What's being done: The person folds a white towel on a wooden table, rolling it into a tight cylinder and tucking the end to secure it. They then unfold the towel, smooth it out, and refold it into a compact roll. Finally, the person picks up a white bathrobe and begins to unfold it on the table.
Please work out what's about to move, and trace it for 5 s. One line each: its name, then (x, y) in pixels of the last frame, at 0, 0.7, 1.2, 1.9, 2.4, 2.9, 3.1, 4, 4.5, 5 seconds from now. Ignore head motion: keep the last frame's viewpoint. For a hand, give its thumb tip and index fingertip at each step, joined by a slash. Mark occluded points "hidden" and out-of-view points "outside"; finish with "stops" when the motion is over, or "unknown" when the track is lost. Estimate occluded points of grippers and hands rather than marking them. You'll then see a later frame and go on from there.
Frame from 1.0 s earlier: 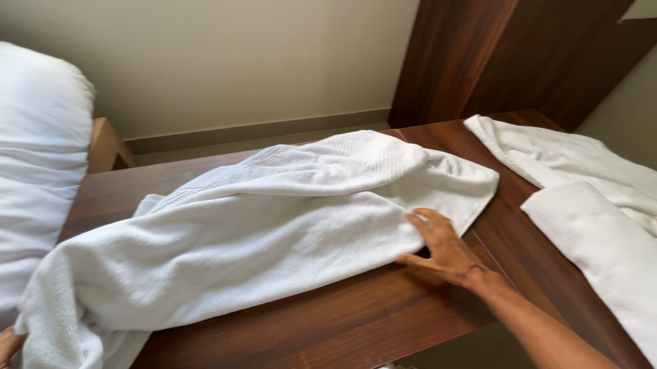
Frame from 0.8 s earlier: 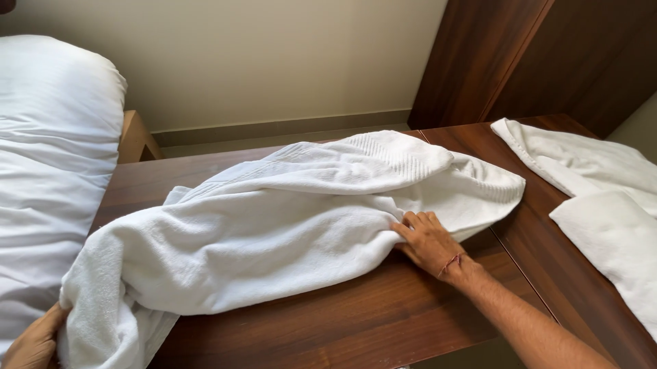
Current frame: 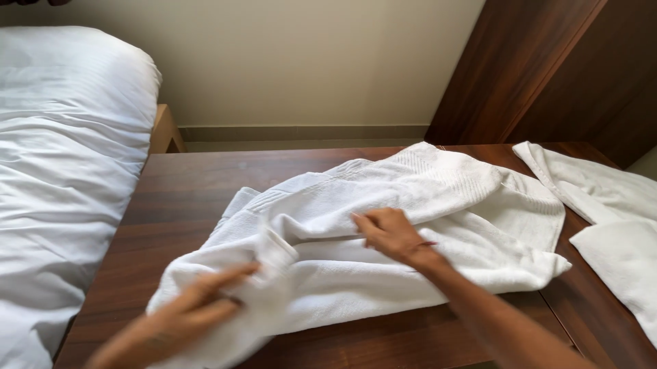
large white terry towel: (354, 244) (366, 260) (369, 267) (335, 265) (345, 263) (335, 245) (334, 250) (321, 264) (323, 244) (315, 238)
left hand: (230, 306)/(253, 270) (248, 258)/(256, 239) (250, 227)/(236, 232) (202, 231)/(208, 223) (331, 268)/(325, 225) (259, 236)/(220, 209) (261, 251)/(227, 216) (233, 229)/(232, 208) (223, 192)/(177, 182) (249, 218)/(233, 184)
right hand: (354, 218)/(364, 238) (448, 254)/(434, 250) (494, 294)/(494, 306) (515, 272)/(551, 244) (491, 186)/(480, 192) (576, 263)/(577, 259) (549, 310)/(585, 273) (417, 253)/(445, 227) (427, 238)/(455, 215) (438, 227)/(463, 206)

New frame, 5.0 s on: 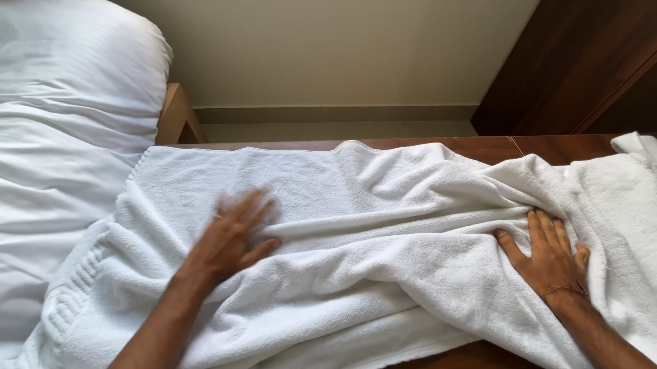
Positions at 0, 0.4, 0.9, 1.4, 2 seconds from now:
large white terry towel: (349, 251) (358, 256) (386, 279) (380, 301) (388, 282)
left hand: (271, 230)/(252, 186) (278, 248)/(263, 217) outside outside outside
right hand: (500, 241)/(533, 215) (511, 246)/(541, 221) outside/(400, 358) outside (548, 299)/(555, 290)

